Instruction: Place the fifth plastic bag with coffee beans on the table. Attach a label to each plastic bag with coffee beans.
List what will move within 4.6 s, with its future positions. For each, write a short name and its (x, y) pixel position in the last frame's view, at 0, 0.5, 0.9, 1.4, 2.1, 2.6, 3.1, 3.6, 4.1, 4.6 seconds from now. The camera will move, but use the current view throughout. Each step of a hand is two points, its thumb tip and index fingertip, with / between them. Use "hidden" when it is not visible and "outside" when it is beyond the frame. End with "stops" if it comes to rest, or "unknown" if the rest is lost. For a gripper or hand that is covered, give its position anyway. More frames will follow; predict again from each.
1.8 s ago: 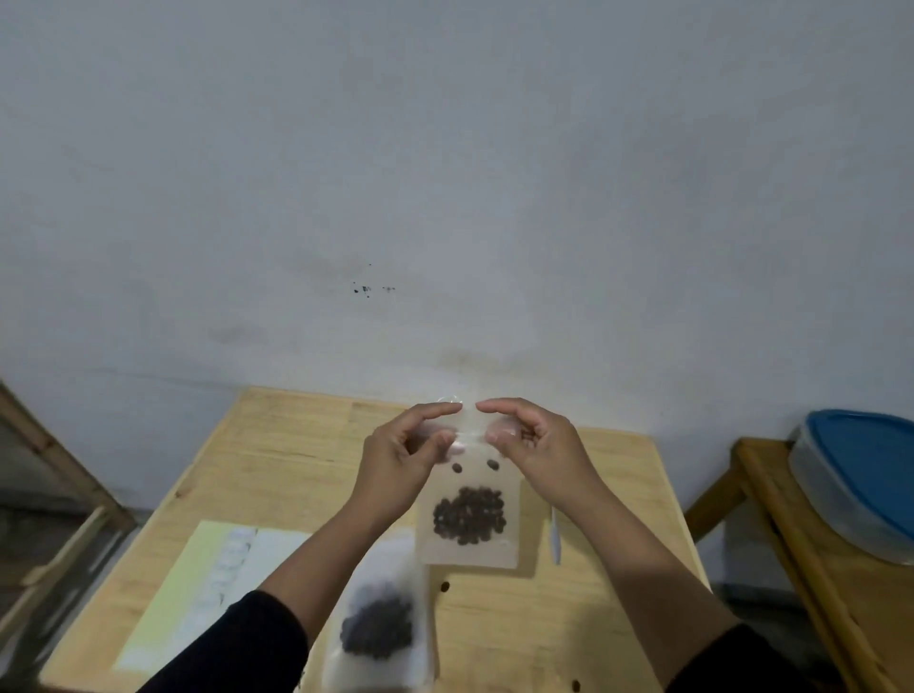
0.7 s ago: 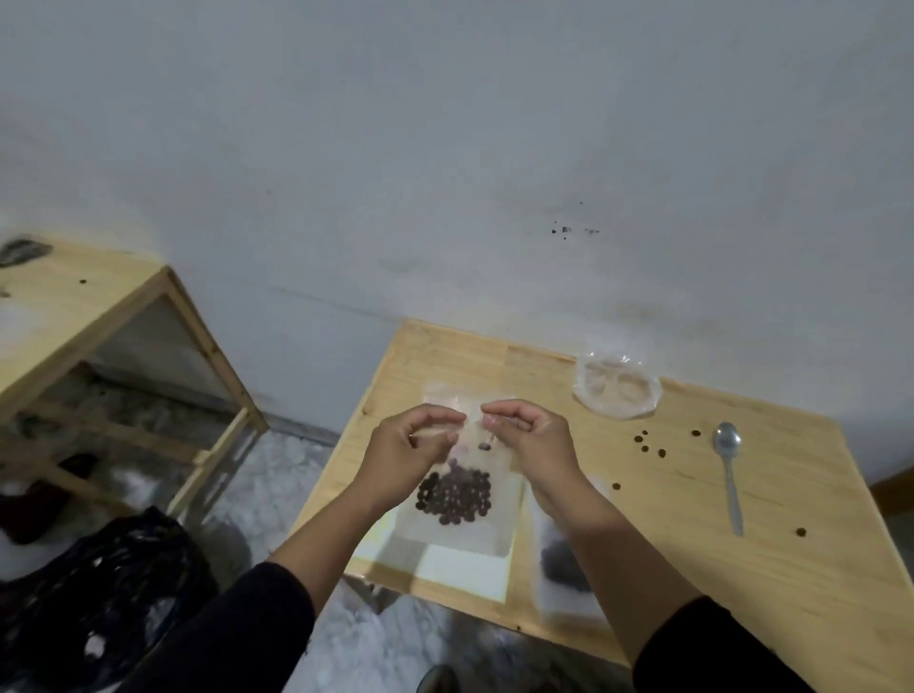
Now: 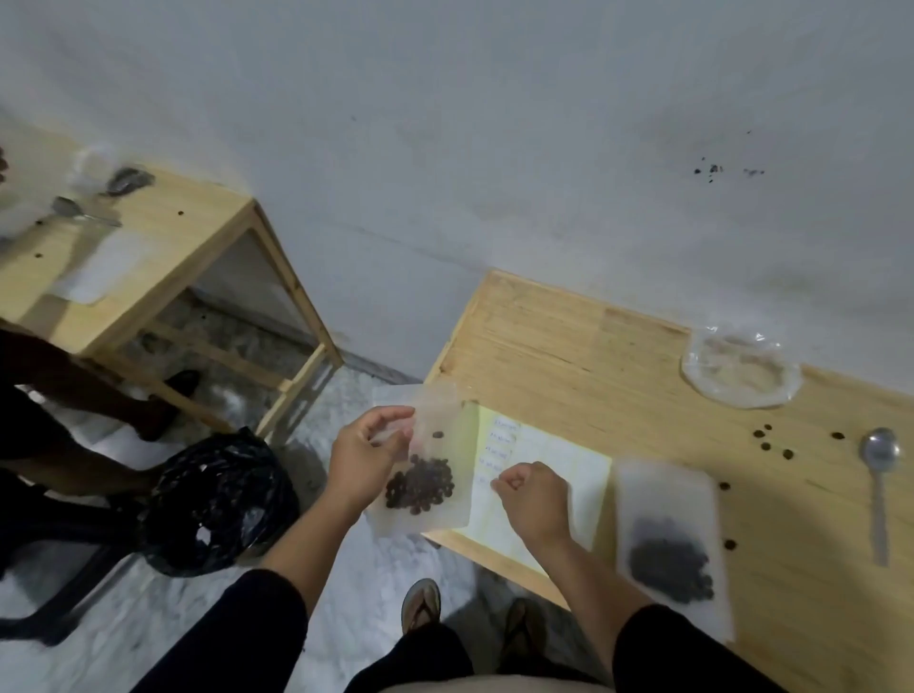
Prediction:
clear plastic bag of coffee beans: (421, 462) (408, 439) (424, 438) (420, 431) (451, 434) (523, 369) (537, 362) stops
small white label sticker: hidden (489, 455) (439, 395) (440, 386) (470, 393) (540, 337) (545, 334) stops
left hand: (409, 427)/(412, 413) (406, 400)/(414, 386) (438, 398)/(444, 380) (432, 380)/(432, 365) (464, 387)/(475, 375) (513, 337)/(519, 320) (520, 343)/(519, 328) (517, 374)/(520, 347) (608, 494)/(608, 462) (650, 510)/(644, 472)
right hand: (498, 477)/(501, 480) (507, 455)/(501, 459) (460, 404)/(456, 411) (449, 399)/(463, 392) (481, 391)/(481, 382) (556, 350)/(556, 344) (563, 357)/(564, 350) (550, 408)/(570, 383) (675, 508)/(715, 487) (705, 538)/(730, 511)

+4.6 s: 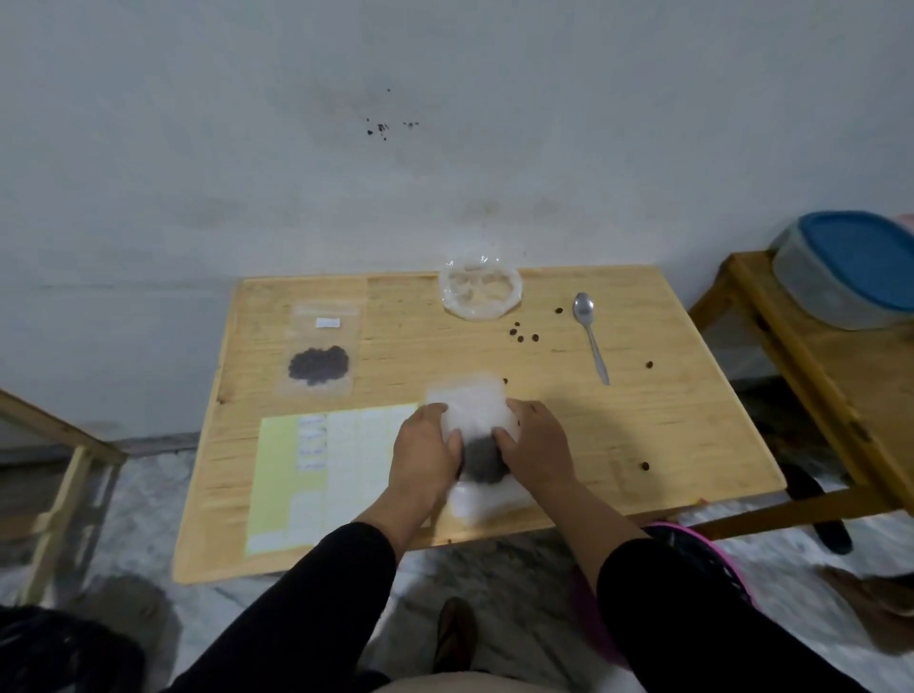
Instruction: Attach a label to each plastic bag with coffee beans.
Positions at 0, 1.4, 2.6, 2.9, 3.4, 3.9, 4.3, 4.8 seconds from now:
clear plastic bag of coffee beans: (477, 443) (232, 492) (237, 446) (230, 435) (265, 423) (311, 356) (326, 338) (320, 350)
small white label sticker: hidden (314, 462) (234, 395) (213, 387) (253, 373) (306, 314) (320, 305) (316, 322)
left hand: (453, 425)/(441, 399) (197, 464)/(195, 436) (208, 413)/(210, 386) (195, 390)/(201, 375) (244, 373)/(245, 365) (284, 309)/(291, 301) (309, 320)/(306, 307) (299, 341)/(289, 328)
right hand: (498, 424)/(509, 395) (323, 454)/(327, 446) (244, 391)/(239, 385) (212, 397)/(203, 390) (256, 374)/(246, 366) (323, 310)/(315, 305) (344, 318)/(343, 314) (333, 336)/(340, 331)

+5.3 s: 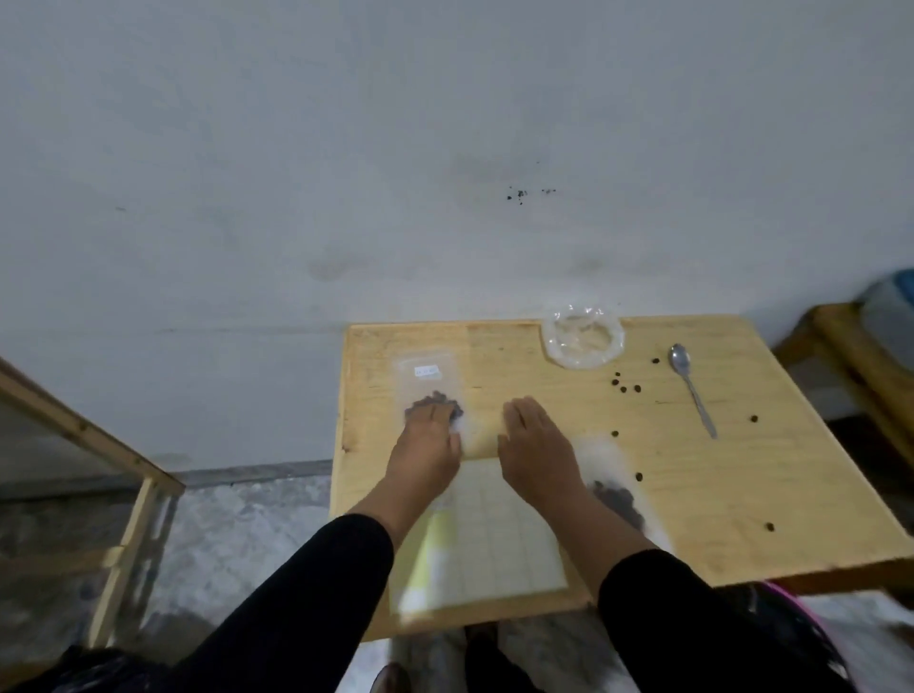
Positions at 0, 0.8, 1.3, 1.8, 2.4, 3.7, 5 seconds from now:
clear plastic bag of coffee beans: (618, 496) (565, 484) (477, 506) (378, 548) (384, 540) (434, 434) (429, 420)
small white label sticker: hidden hidden hidden hidden (441, 500) (430, 400) (425, 381)
left hand: (451, 430)/(451, 401) (595, 497)/(582, 480) (500, 503)/(497, 472) (358, 532)/(354, 505) (361, 517)/(355, 488) (421, 404)/(420, 388) (411, 396)/(405, 376)
right hand: (505, 469)/(513, 429) (636, 503)/(638, 479) (531, 502)/(522, 484) (454, 502)/(458, 489) (456, 491)/(455, 487) (445, 408)/(444, 403) (449, 412)/(451, 395)

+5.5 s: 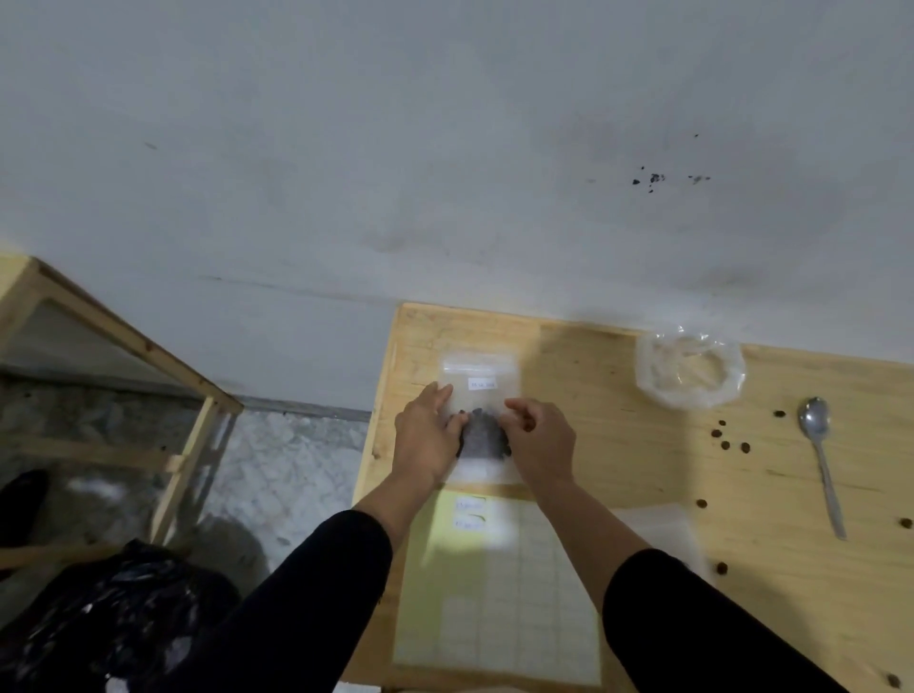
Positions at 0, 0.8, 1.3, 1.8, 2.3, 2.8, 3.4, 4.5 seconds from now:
clear plastic bag of coffee beans: (667, 540) (667, 540) (667, 540) (651, 557) (496, 566) (384, 550) (439, 519) (472, 512)
small white label sticker: hidden hidden hidden hidden hidden hidden (443, 484) (476, 472)
left hand: (460, 408)/(446, 382) (502, 492)/(501, 450) (638, 605)/(634, 569) (649, 588)/(635, 542) (491, 558)/(491, 520) (374, 531)/(376, 502) (428, 498)/(427, 462) (468, 475)/(474, 466)
right hand: (506, 414)/(508, 402) (543, 527)/(570, 480) (688, 608)/(714, 560) (708, 599)/(709, 567) (538, 566)/(536, 546) (487, 526)/(488, 527) (462, 486)/(463, 486) (479, 477)/(481, 470)

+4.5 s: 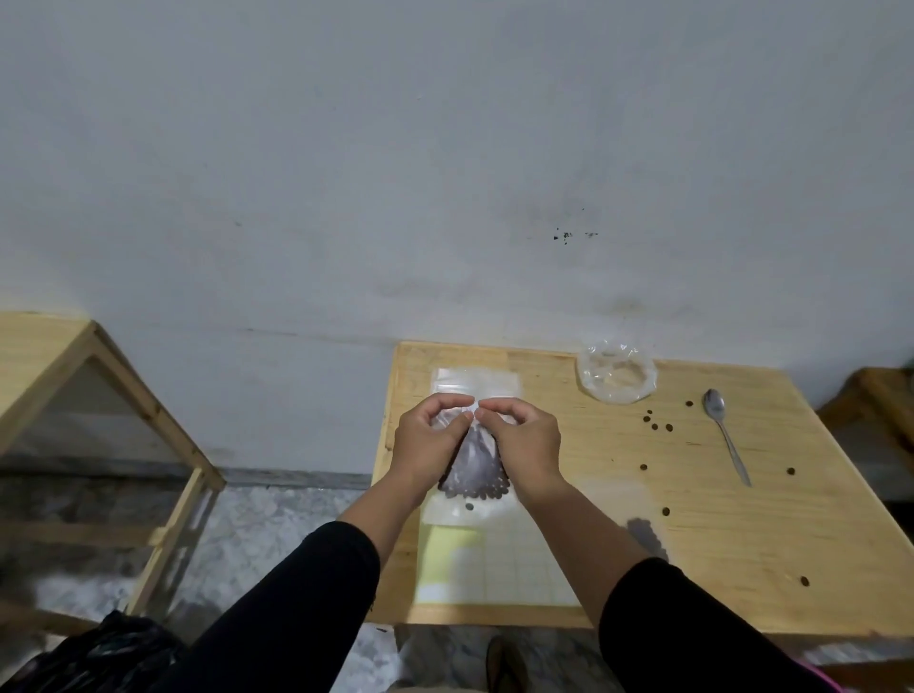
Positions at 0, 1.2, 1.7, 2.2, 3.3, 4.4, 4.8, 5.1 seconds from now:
clear plastic bag of coffee beans: (473, 449) (475, 408) stops
clear plastic bag of coffee beans: (636, 530) (636, 530) (636, 530) (636, 530) (598, 531) (409, 524) (412, 526) (419, 508)
small white label sticker: (474, 410) (475, 374) (469, 380) (477, 381) stops
small white label sticker: hidden (468, 479) (468, 479) (468, 479) (468, 479) (468, 479) (462, 478) (466, 454)
left hand: (469, 411)/(473, 400) (463, 392)/(456, 372) (455, 398)/(447, 387) (462, 408)/(452, 384) (617, 532)/(598, 511) (392, 483)/(399, 464) (392, 481)/(399, 462) (400, 464)/(406, 444)
right hand: (477, 410)/(478, 403) (491, 393)/(491, 387) (489, 395)/(491, 391) (498, 445)/(510, 421) (659, 538)/(654, 526) (482, 484)/(480, 475) (477, 474)/(477, 474) (482, 453)/(482, 452)

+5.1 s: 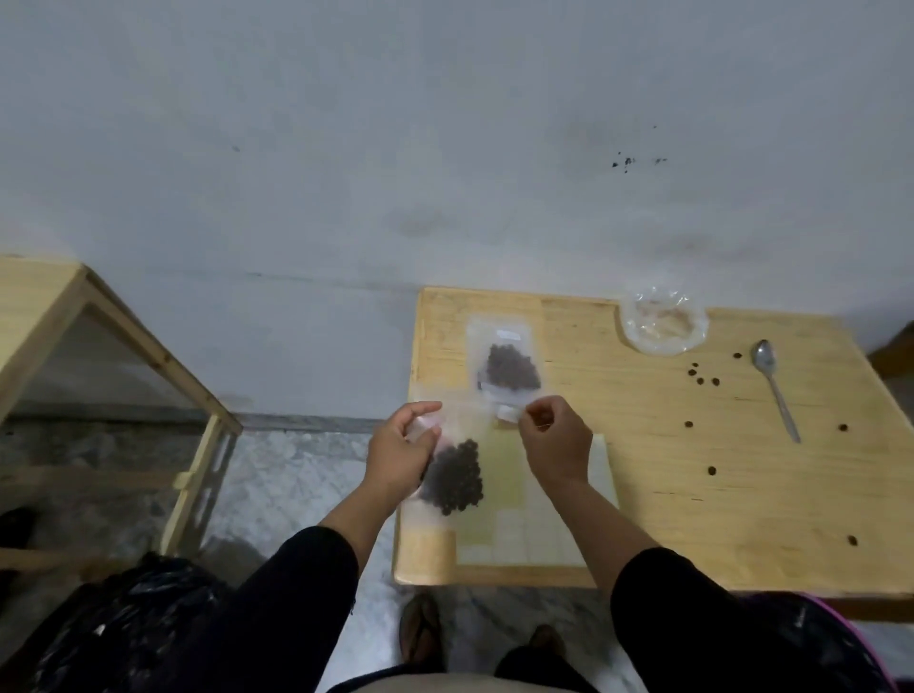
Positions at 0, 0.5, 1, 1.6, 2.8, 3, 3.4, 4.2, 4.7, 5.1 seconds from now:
clear plastic bag of coffee beans: (450, 462) (486, 422) (520, 387) (544, 370) (558, 362) (550, 362) (547, 365) (548, 373) (553, 367) (496, 381)
small white label sticker: (508, 414) (495, 379) (542, 345) (571, 320) (577, 312) (563, 311) (560, 317) (560, 323) (567, 316) (509, 335)
left hand: (438, 425)/(445, 405) (482, 390)/(490, 366) (532, 342)/(528, 333) (563, 325)/(556, 311) (568, 329)/(566, 311) (555, 329)/(551, 315) (547, 343)/(548, 330) (549, 344)/(546, 335) (552, 337)/(548, 329) (486, 352)/(484, 345)
right hand: (526, 413)/(526, 412) (518, 376)/(516, 375) (562, 341)/(557, 338) (581, 322)/(580, 313) (596, 334)/(599, 313) (587, 329)/(586, 314) (584, 329)/(581, 317) (581, 341)/(580, 327) (594, 330)/(591, 318) (536, 354)/(532, 342)

